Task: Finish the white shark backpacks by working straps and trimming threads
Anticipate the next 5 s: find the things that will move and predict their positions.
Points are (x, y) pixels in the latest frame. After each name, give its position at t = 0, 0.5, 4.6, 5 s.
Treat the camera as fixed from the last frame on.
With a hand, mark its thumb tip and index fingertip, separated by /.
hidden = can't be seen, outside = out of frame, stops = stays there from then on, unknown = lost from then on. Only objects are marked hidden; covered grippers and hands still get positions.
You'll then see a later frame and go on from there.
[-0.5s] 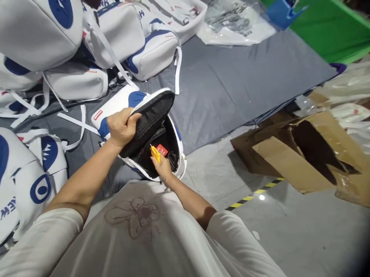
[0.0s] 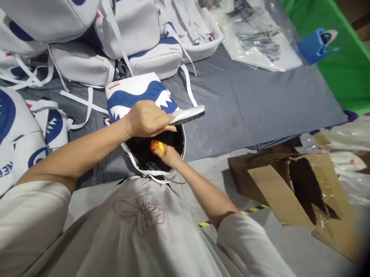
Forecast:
orange air blow gun: (157, 147) (169, 131) (158, 139) (171, 147)
white shark backpack: (147, 119) (146, 120) outside outside
white shark backpack: (18, 140) (18, 140) hidden (114, 146)
left hand: (175, 127)/(163, 122) (155, 169)/(155, 164) unknown
right hand: (154, 153)/(156, 149) (169, 141)/(173, 135) (154, 139)/(154, 138) (167, 147)/(168, 146)

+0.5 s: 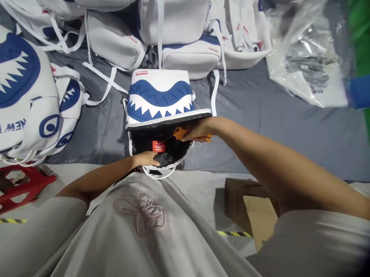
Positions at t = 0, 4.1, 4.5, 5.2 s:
orange air blow gun: (184, 134) (170, 139) (182, 151) (147, 105)
white shark backpack: (163, 115) outside stops
white shark backpack: (24, 92) hidden (124, 132) (117, 130)
right hand: (180, 144)/(186, 139) (167, 137)/(166, 136) (179, 150)/(178, 148) (141, 96)/(148, 108)

